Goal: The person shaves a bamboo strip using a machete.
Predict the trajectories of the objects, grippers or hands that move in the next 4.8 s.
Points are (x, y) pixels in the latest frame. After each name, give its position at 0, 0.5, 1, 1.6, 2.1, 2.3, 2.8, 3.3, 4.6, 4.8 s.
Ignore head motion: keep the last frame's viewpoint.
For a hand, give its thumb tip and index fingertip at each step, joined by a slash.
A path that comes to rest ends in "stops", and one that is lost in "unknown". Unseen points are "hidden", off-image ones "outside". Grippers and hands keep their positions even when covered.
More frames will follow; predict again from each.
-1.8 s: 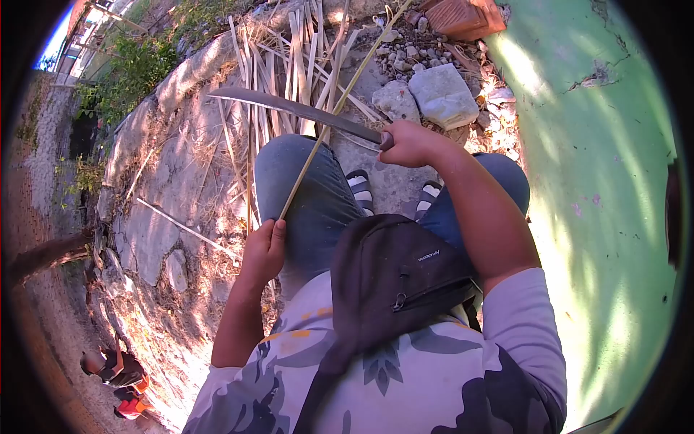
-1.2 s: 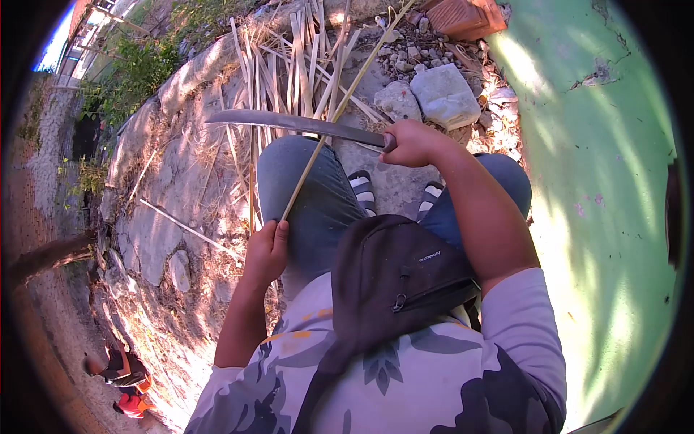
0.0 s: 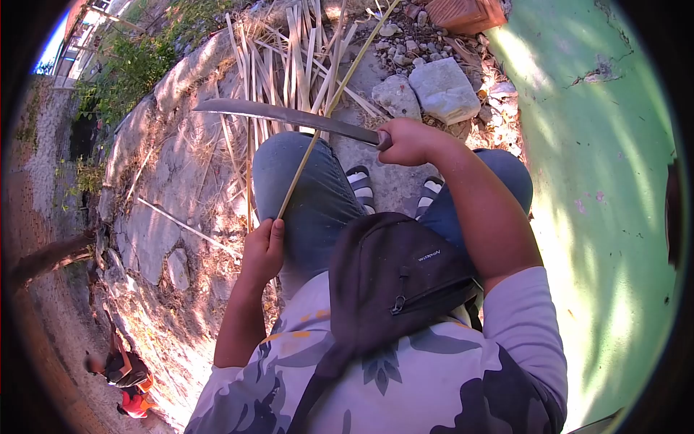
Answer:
machete: (297, 117) (295, 133) (295, 135) (289, 136) (295, 152) (299, 137) (294, 152) stops

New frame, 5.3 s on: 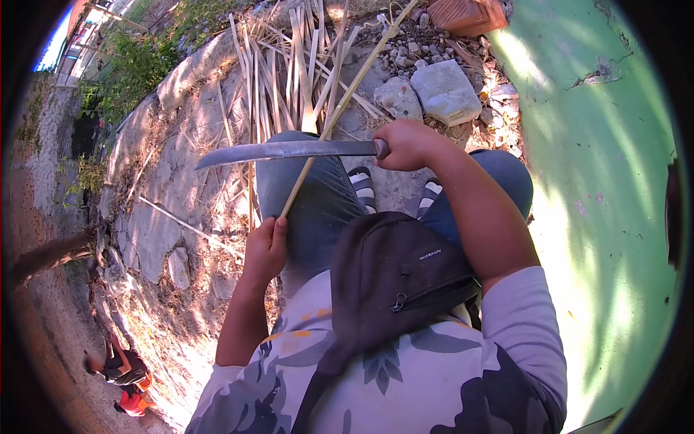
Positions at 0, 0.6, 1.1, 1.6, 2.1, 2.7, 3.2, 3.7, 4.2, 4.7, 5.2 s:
machete: (297, 149) (296, 149) (307, 138) (312, 107) (321, 90) (312, 107) (320, 91) (303, 131) (305, 118) (304, 123) (303, 125)
left hand: (283, 218)/(279, 236) (282, 218)/(279, 236) (272, 228)/(275, 246) stops
right hand: (385, 164)/(383, 154) (381, 164)/(384, 151) (394, 148)/(392, 140) (394, 135)/(393, 131) (398, 138)/(399, 133) (393, 149)/(393, 145) (396, 143)/(398, 138) (391, 155)/(389, 147) (389, 158)/(390, 150) (386, 157)/(388, 145) (385, 156)/(386, 144)

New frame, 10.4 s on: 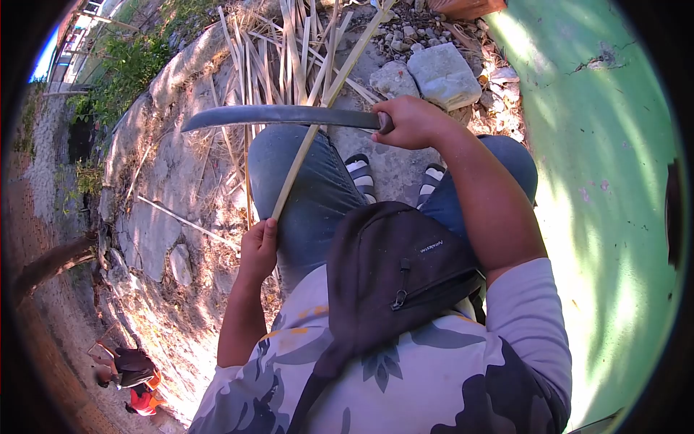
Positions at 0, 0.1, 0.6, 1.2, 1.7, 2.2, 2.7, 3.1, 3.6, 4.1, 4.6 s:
machete: (293, 114) (297, 104) (314, 71) (296, 114) (306, 110) (316, 83) (319, 68) (293, 134) (296, 117) (299, 107) (306, 90)
right hand: (379, 135)/(382, 124) (379, 129)/(382, 114) (392, 118)/(391, 115) (387, 137)/(384, 132) (390, 143)/(388, 137) (396, 129)/(397, 125) (396, 128)/(397, 121) (381, 149)/(384, 138) (387, 146)/(386, 140) (379, 145)/(385, 133) (396, 131)/(394, 120)

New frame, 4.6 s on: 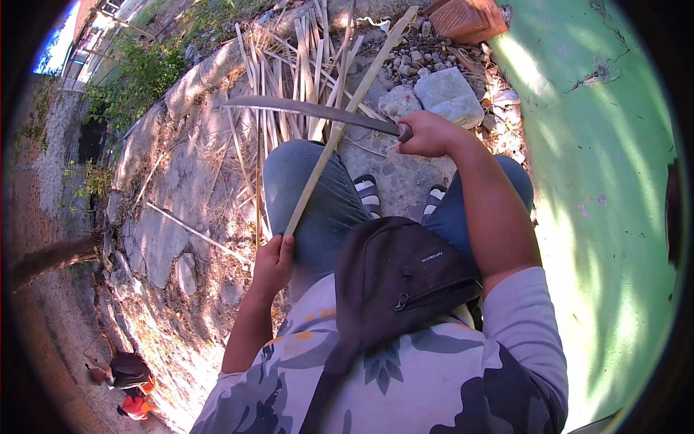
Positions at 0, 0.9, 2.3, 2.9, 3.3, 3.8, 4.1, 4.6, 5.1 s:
machete: (321, 111) (305, 165) (311, 136) (311, 136) (311, 136) (310, 137) (310, 137) (307, 152) (307, 166)
right hand: (402, 151)/(400, 141) (392, 174)/(387, 167) (394, 166)/(392, 157) (394, 167)/(395, 157) (395, 167)/(395, 157) (395, 166)/(393, 156) (393, 166)/(393, 155) (392, 166)/(392, 157) (391, 171)/(388, 165)

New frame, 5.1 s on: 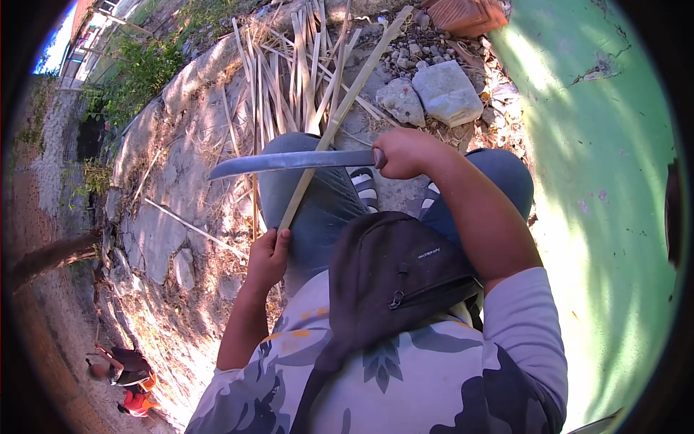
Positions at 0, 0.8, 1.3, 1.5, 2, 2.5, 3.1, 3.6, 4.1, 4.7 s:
machete: (301, 159) (319, 101) (315, 112) (320, 97) (313, 116) stops
right hand: (387, 164)/(384, 157) (394, 148)/(396, 138) (394, 152)/(393, 144) (396, 149)/(396, 141) (393, 155)/(393, 146) (389, 157)/(392, 147) (387, 157)/(389, 145) stops

